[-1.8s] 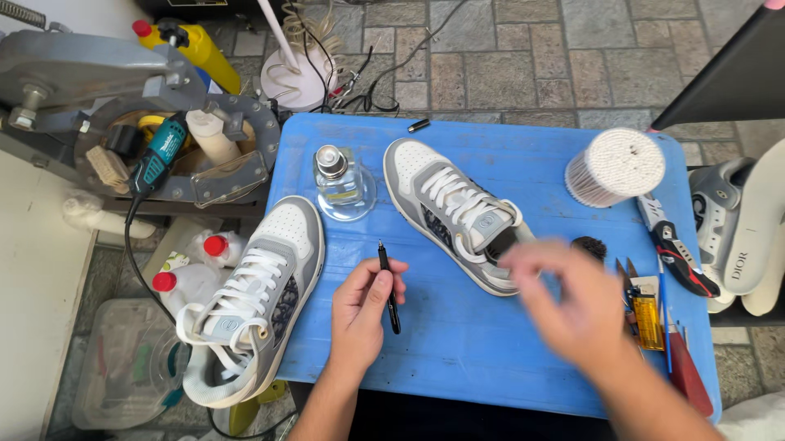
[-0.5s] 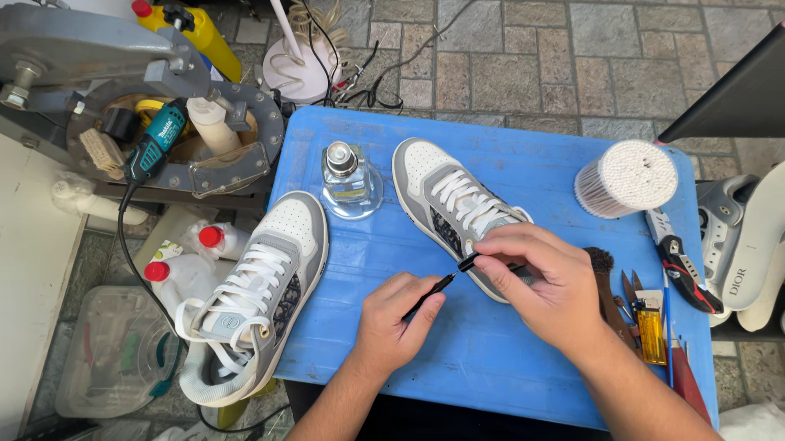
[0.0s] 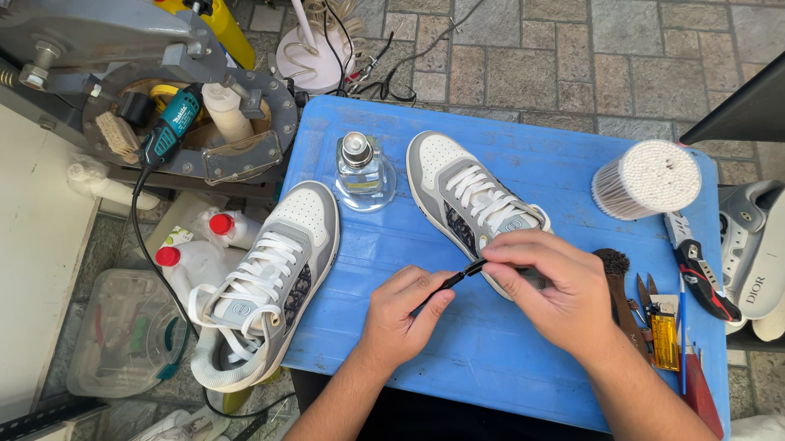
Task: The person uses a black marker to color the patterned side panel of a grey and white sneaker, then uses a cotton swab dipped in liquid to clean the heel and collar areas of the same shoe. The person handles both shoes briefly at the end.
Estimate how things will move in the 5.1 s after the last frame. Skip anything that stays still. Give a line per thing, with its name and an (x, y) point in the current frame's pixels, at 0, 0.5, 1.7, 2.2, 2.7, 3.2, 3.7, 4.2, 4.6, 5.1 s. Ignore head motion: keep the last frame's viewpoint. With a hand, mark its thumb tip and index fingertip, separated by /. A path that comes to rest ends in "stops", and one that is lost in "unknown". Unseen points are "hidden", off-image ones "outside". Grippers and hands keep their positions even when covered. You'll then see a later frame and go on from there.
black marker: (440, 288) (444, 286) (388, 271) stops
black marker cap: (476, 266) (463, 276) (411, 260) stops
cotton swab: hidden hidden (671, 164) (569, 170) (421, 178) (407, 133) (419, 144) stops
left hand: (451, 295)/(452, 272) (452, 294)/(454, 270) (372, 159)/(336, 136) (370, 153)/(349, 138) stops
right hand: (490, 272)/(491, 255) (472, 282)/(471, 267) (682, 160)/(690, 163) unknown

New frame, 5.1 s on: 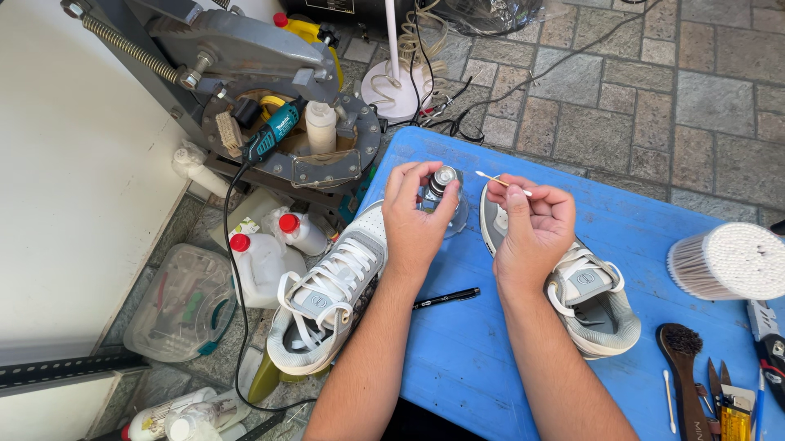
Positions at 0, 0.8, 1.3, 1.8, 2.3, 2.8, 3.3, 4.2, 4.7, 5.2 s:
cotton swab: (503, 183) (500, 183) (493, 181) (489, 180) (476, 182) (469, 182) (540, 188) (733, 309) (666, 352) (657, 343)
grey and white sneaker: (563, 267) (563, 267) (563, 267) (563, 267) (563, 267) (563, 267) (563, 267) (590, 261) (582, 256) (589, 256)
left hand: (456, 185)/(440, 166) (455, 185)/(439, 165) (453, 184)/(437, 167) (455, 184)/(439, 167) (456, 185)/(438, 167) (458, 184)/(436, 161) (473, 214)/(450, 190) (644, 318)/(607, 304) (637, 313)/(624, 304) (617, 262)/(610, 253)
right hand: (516, 189)/(530, 190) (512, 189)/(528, 190) (503, 187)/(522, 189) (500, 186)/(516, 188) (482, 191)/(499, 190) (471, 191)/(485, 191) (558, 205)/(573, 201) (724, 320)/(731, 313) (664, 355)/(660, 349) (647, 350)/(662, 345)

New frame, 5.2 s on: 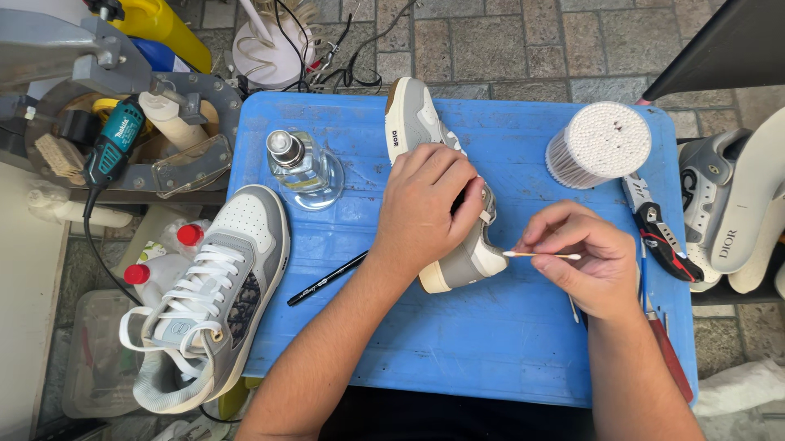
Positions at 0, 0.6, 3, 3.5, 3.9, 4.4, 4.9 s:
cotton swab: (541, 255) (526, 256) (524, 255) (528, 258) (526, 257) (527, 261) (526, 252)
right hand: (534, 264)/(544, 255) (518, 264)/(531, 254) (519, 256)/(535, 255) stops

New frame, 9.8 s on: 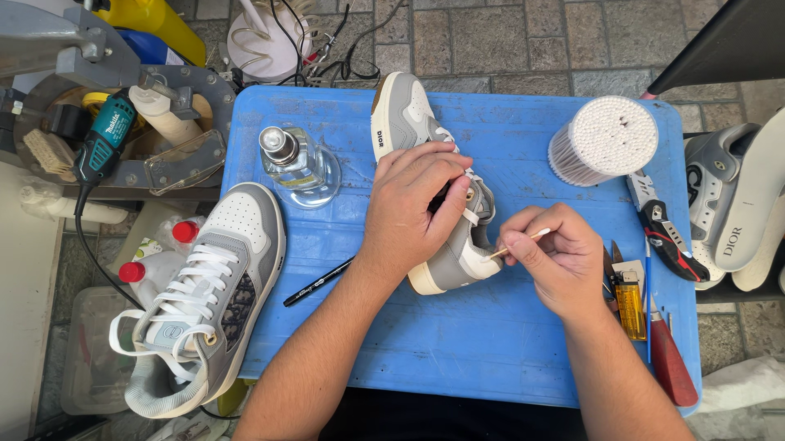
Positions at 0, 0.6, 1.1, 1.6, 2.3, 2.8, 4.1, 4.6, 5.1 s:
cotton swab: (518, 245) (459, 193) (292, 124) (303, 128) (529, 219) (528, 267) (522, 255) stops
grey and white sneaker: (434, 187) (432, 191) (438, 228) (442, 227) (425, 191) stops
right hand: (514, 239)/(528, 243) (454, 199)/(467, 191) (299, 131)/(299, 118) (309, 137)/(313, 125) (538, 219)/(541, 216) (532, 269)/(542, 260) (522, 261)/(534, 253) stops

